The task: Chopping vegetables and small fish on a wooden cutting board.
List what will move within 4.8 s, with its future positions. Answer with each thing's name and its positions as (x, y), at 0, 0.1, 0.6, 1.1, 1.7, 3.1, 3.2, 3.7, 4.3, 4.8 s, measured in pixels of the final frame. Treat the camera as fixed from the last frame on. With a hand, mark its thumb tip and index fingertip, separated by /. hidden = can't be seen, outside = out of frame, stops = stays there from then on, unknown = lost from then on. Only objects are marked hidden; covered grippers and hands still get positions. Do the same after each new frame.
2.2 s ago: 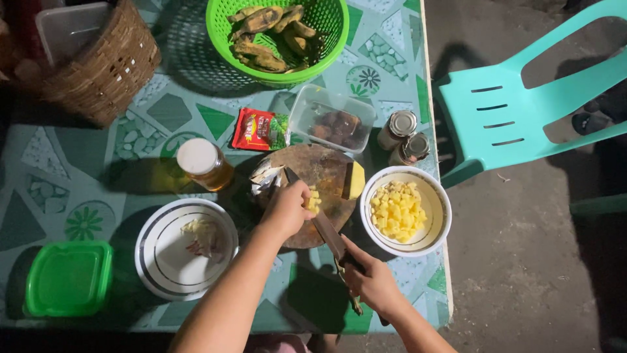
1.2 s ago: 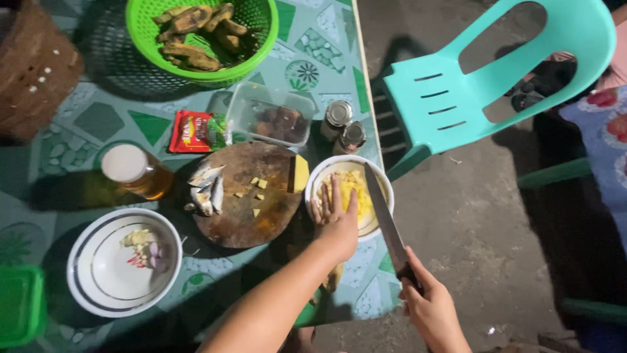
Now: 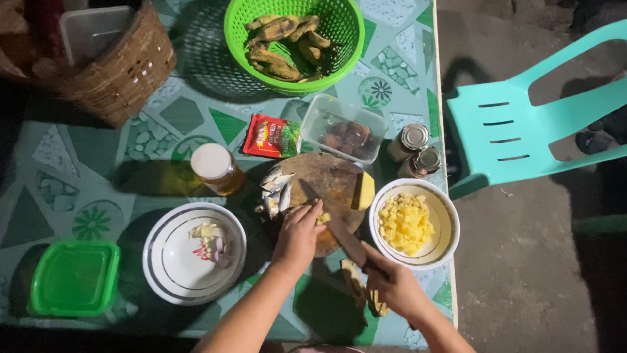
large kitchen knife with black handle: (350, 243) (344, 245) (403, 254) (451, 259) (440, 263) (457, 243) (451, 235) (431, 240) (404, 248) (366, 236)
peeled yellow potato slab: (365, 190) (365, 190) (365, 190) (365, 190) (365, 190) (365, 190) (365, 190) (372, 181) (331, 215) (332, 209)
left hand: (322, 229)/(318, 200) (317, 225)/(320, 205) (381, 213)/(392, 205) (412, 252)/(412, 229) (366, 251)/(364, 238) (380, 224)/(371, 228) (389, 222)/(399, 217) (377, 195)/(366, 173) (317, 217)/(329, 208) (323, 217)/(330, 205)
right hand: (368, 273)/(363, 244) (360, 275)/(357, 248) (412, 289)/(411, 258) (457, 295)/(458, 271) (455, 305)/(454, 272) (455, 281)/(473, 254) (450, 276)/(458, 262) (429, 280)/(432, 267) (418, 288)/(420, 264) (383, 281)/(381, 244)

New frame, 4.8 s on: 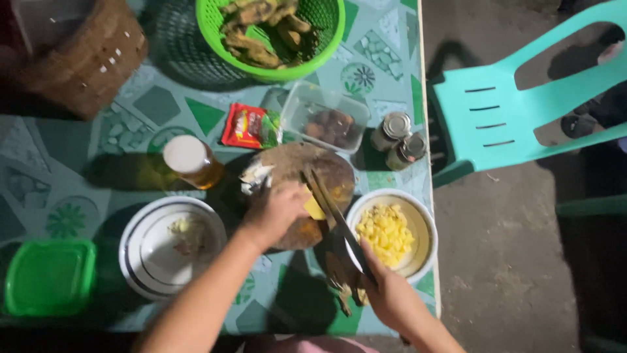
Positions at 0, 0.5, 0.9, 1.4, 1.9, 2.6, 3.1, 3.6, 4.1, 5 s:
large kitchen knife with black handle: (348, 233) (331, 225) (334, 231) (327, 224) (317, 229) (329, 248) (354, 246) (347, 243) (387, 230) (338, 233)
peeled yellow potato slab: (313, 206) (310, 205) (307, 203) (306, 203) (305, 211) (300, 221) (313, 222) (312, 219) (310, 217) (315, 209)
left hand: (304, 214)/(311, 202) (306, 221)/(307, 214) (307, 218)/(306, 208) (303, 216)/(305, 211) (305, 234)/(324, 215) (301, 220)/(303, 219) (296, 215)/(309, 214) (313, 220)/(317, 217) (303, 225)/(310, 212) (311, 219)/(314, 211)
right hand: (364, 279)/(363, 241) (355, 287)/(347, 235) (339, 271)/(342, 234) (347, 273)/(340, 230) (339, 277)/(332, 235) (332, 275)/(328, 237) (393, 283)/(370, 258) (379, 271)/(349, 248) (389, 271)/(398, 239) (348, 280)/(352, 245)

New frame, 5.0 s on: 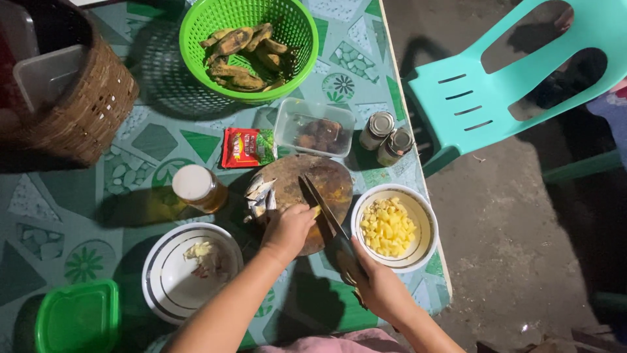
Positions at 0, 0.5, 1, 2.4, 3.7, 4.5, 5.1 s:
large kitchen knife with black handle: (340, 229) (337, 234) (339, 224) (331, 233) (327, 235) (325, 237) (321, 239)
left hand: (312, 221)/(314, 212) (311, 218)/(308, 223) (310, 221)/(307, 211) (303, 219)/(306, 214) (298, 222)/(301, 219) (294, 223)/(299, 221) (290, 215)/(291, 211)
right hand: (356, 273)/(354, 239) (359, 284)/(353, 244) (359, 269)/(355, 233) (361, 280)/(346, 242) (341, 267)/(335, 233) (352, 276)/(338, 240) (348, 277)/(335, 240)

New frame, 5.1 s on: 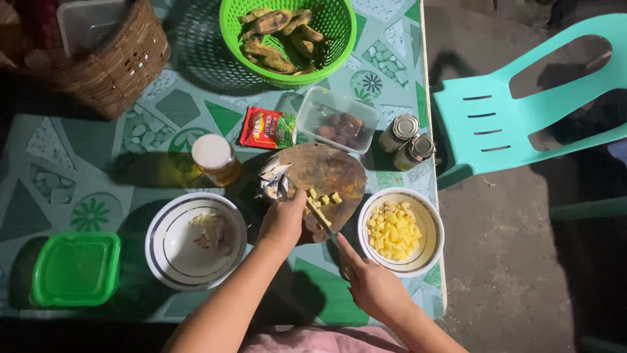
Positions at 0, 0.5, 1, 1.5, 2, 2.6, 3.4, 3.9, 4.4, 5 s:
large kitchen knife with black handle: (328, 232) (333, 226) (407, 247) (359, 227) (335, 236) (413, 251) (399, 248) (337, 236) (393, 240) (439, 243)
peeled yellow potato slab: (319, 203) (324, 204) (332, 200) (326, 205) (319, 203) (405, 229) hidden hidden hidden hidden
left hand: (299, 205)/(301, 201) (317, 223)/(313, 205) (335, 236)/(333, 197) (322, 230)/(314, 181) (321, 221)/(316, 194) (403, 250)/(399, 221) (347, 194)/(343, 186) (325, 211)/(316, 198) (380, 205)/(375, 202) (397, 246)/(399, 219)
right hand: (349, 274)/(341, 235) (354, 263)/(342, 232) (451, 283)/(420, 254) (370, 259)/(369, 228) (341, 266)/(342, 234) (425, 294)/(427, 259) (407, 277)/(408, 249) (348, 267)/(347, 237) (402, 271)/(404, 242) (443, 280)/(456, 254)

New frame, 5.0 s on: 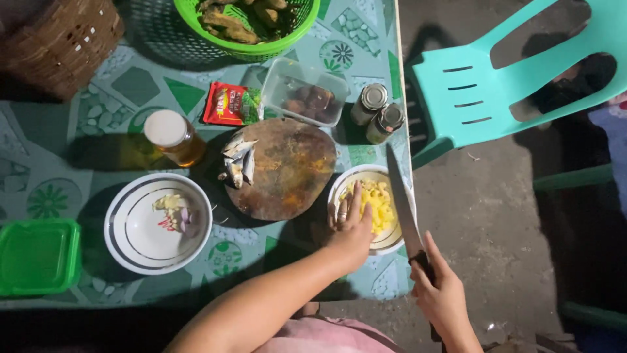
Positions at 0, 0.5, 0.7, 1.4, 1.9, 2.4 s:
large kitchen knife with black handle: (409, 226) (398, 204) (417, 219) (412, 216) (367, 205) (397, 229)
white bowl of diced potato: (371, 209) (373, 187) (377, 190) (367, 182) stops
left hand: (366, 230)/(368, 202) (365, 236)/(360, 229) (352, 199)/(348, 185) (308, 139)/(311, 132) (226, 96)/(204, 98) (363, 172)/(356, 145)
right hand: (412, 263)/(426, 236) (400, 242)/(404, 231) (438, 251)/(437, 227) (460, 266)/(444, 237) (384, 260)/(380, 226) (421, 273)/(413, 247)

